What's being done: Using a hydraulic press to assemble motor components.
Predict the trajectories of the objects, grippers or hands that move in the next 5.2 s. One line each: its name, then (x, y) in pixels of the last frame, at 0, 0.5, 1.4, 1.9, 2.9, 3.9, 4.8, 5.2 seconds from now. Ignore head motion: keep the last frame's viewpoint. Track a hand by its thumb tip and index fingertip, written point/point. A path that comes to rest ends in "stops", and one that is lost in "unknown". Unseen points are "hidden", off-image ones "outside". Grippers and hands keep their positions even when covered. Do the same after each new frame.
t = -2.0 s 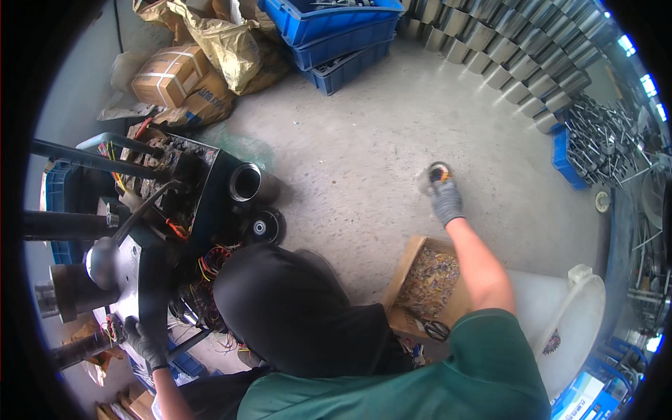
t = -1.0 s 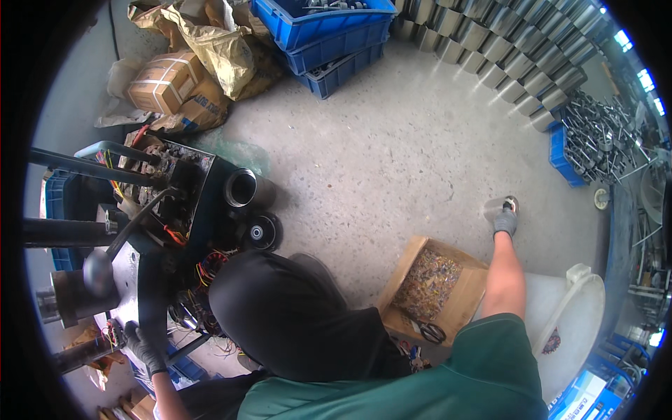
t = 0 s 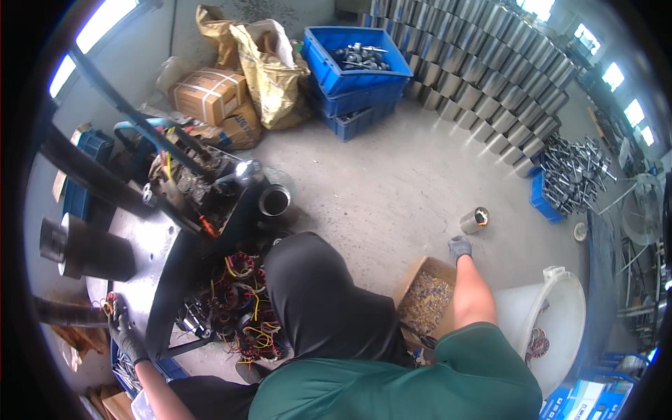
stator with red and yellow wires: (109, 306) (109, 306) (109, 306) (109, 306) (109, 306) (122, 296) (139, 297) (143, 299)
left hand: (121, 313)/(115, 300) (123, 323)/(112, 306) (127, 318)/(118, 304) (133, 308)/(129, 303) (157, 266)/(156, 259) (144, 296)/(135, 287) (163, 303)/(149, 278) (159, 294)/(149, 278)
right hand: (449, 244)/(449, 242) (459, 241)/(464, 246) (381, 195)/(379, 197) (228, 268)/(227, 261) (130, 381)/(123, 381) (158, 272)/(165, 279) (148, 267)/(146, 264) (175, 293)/(150, 271)

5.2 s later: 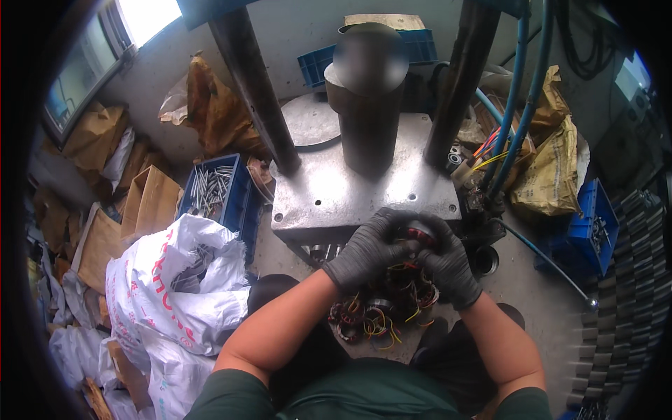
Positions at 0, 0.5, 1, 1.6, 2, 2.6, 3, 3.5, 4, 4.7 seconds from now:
stator with red and yellow wires: (417, 237) (414, 238) (416, 243) (417, 237) (421, 224) (376, 38) (370, 12) (363, 21) stops
white woven sack with green print: (181, 383) (181, 383) (181, 383) (181, 383) (181, 383) (181, 383) (181, 383) (181, 383) (181, 383) outside
left hand: (419, 245)/(414, 218) (413, 254)/(414, 221) (415, 251)/(419, 223) (410, 238)/(403, 199) (426, 258)/(404, 194) (374, 67)/(352, 24) (388, 23)/(367, 9) (369, 35)/(356, 23) (336, 45)/(311, 39) (164, 356)/(156, 352)
right hand: (417, 254)/(419, 214) (408, 257)/(414, 217) (410, 263)/(413, 218) (418, 258)/(428, 208) (436, 232)/(427, 205) (387, 260)/(379, 249) (386, 288)/(379, 284) (388, 294)/(382, 278) (412, 286)/(408, 273) (474, 279)/(473, 275)

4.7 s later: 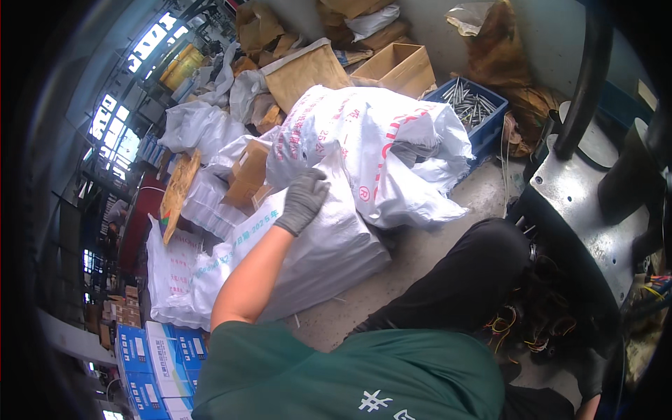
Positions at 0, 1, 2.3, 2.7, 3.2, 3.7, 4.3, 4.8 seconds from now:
black-handled scissors: hidden hidden outside (396, 231) (355, 233) (352, 216) (344, 194) (337, 189)
white woven sack with green print: (299, 257) hidden (261, 253) (269, 247) (264, 241) (259, 241) (254, 243) (250, 246)
left hand: (328, 186)/(322, 177) (403, 165)/(393, 153) (327, 187)/(315, 181) (327, 212)/(323, 213) (326, 219)/(321, 216) stops
right hand: (574, 363)/(577, 359) outside unknown

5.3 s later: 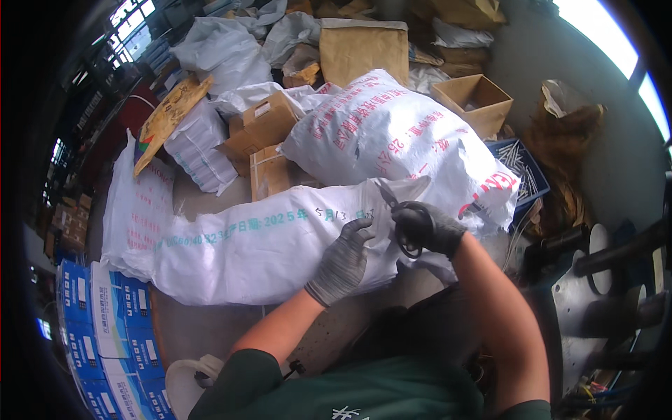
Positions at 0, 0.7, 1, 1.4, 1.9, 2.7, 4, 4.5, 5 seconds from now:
black-handled scissors: (400, 215) (408, 268) hidden hidden hidden hidden hidden hidden hidden
white woven sack with green print: (275, 244) (263, 252) (260, 253) (257, 253) (282, 250) (270, 249) (271, 249) (266, 258) (261, 258)
left hand: (368, 247)/(373, 239) (390, 281)/(380, 267) (387, 271)/(384, 267) (387, 278)/(388, 271) (378, 305)/(385, 292) (371, 306)/(374, 293) (362, 322)/(365, 318) (370, 323)/(371, 319) (370, 322)/(370, 319)
right hand: (398, 214)/(395, 220) (418, 266)/(425, 260) (417, 277)/(418, 266) (413, 290)/(408, 288) (413, 297)/(412, 289) (382, 298)/(381, 295) (366, 311)/(369, 304) (370, 300)/(372, 293) (374, 296)/(376, 289)

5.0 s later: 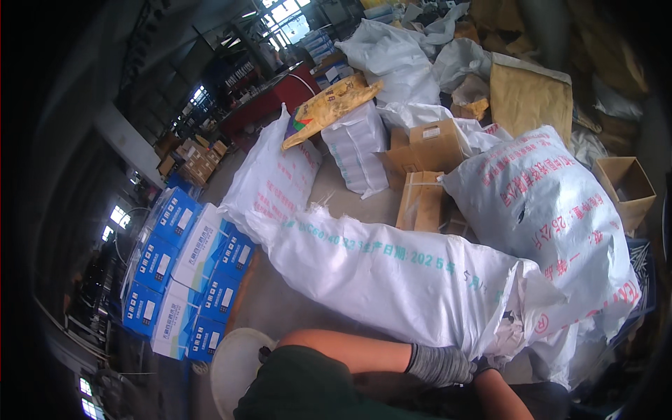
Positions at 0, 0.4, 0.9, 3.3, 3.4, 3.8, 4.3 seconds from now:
white woven sack with green print: (391, 281) (390, 284) (398, 279) (409, 285) stops
steel sleeve: hidden hidden hidden (532, 376) (533, 373) (552, 392) (559, 395)
steel sleeve: hidden hidden hidden (507, 318) (508, 328) (512, 352) (519, 410)
pink wrapping paper: hidden hidden hidden (532, 378) (534, 374) (555, 395) (564, 398)
pink wrapping paper: hidden hidden hidden (505, 313) (506, 323) (508, 350) (512, 407)
left hand: (455, 384)/(457, 381) (456, 385)/(459, 380) (458, 376)/(463, 375) (535, 367)/(539, 362) (537, 365)/(540, 359) (548, 378)/(553, 373) (558, 397)/(577, 371)

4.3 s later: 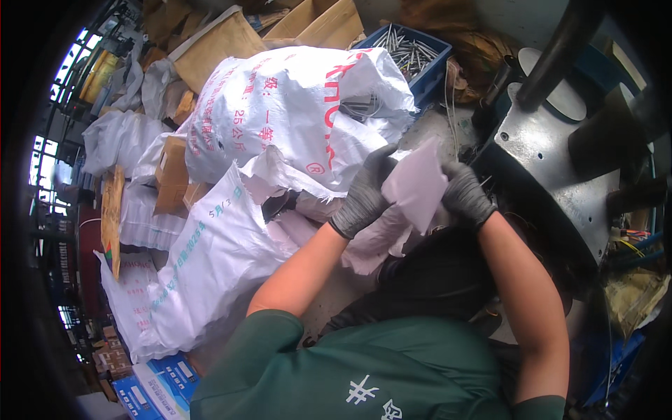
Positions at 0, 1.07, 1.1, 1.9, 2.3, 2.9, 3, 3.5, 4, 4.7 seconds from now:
steel sleeve: (375, 239) (393, 199) (393, 199) (393, 199) (393, 199) (393, 199) (393, 199) (393, 199) (393, 199) hidden
pink wrapping paper: (417, 184) (434, 150) (434, 154) (433, 169) (438, 200) (444, 163) (444, 163) (437, 173) (438, 168) (445, 189)
pink wrapping paper: (373, 244) (404, 231) (403, 230) (389, 229) (405, 164) (440, 152) (440, 151) (432, 161) (431, 155) (434, 180)
paper-wrapped steel sleeve: hidden (325, 208) (325, 208) (325, 208) (325, 208) (325, 208) (322, 206) (314, 207) (368, 240) (402, 226)
paper-wrapped steel sleeve: hidden hidden hidden hidden hidden hidden hidden hidden (367, 262) (364, 240)
left hand: (403, 192)/(394, 158) (396, 232)/(406, 220) (397, 232)/(406, 220) (375, 231)/(375, 221) (413, 185)/(417, 167) (337, 244)/(340, 232) (327, 241)/(333, 227) (323, 238)/(321, 229) (348, 260)/(358, 252) (378, 224)/(390, 216)
right hand: (419, 183)/(415, 162) (452, 161)/(453, 144) (454, 162)/(457, 142) (448, 160)/(444, 140) (420, 171)/(416, 150) (458, 131)/(453, 129) (458, 126)/(450, 125) (444, 136)/(443, 146) (447, 135)/(446, 142) (440, 164)/(442, 160)

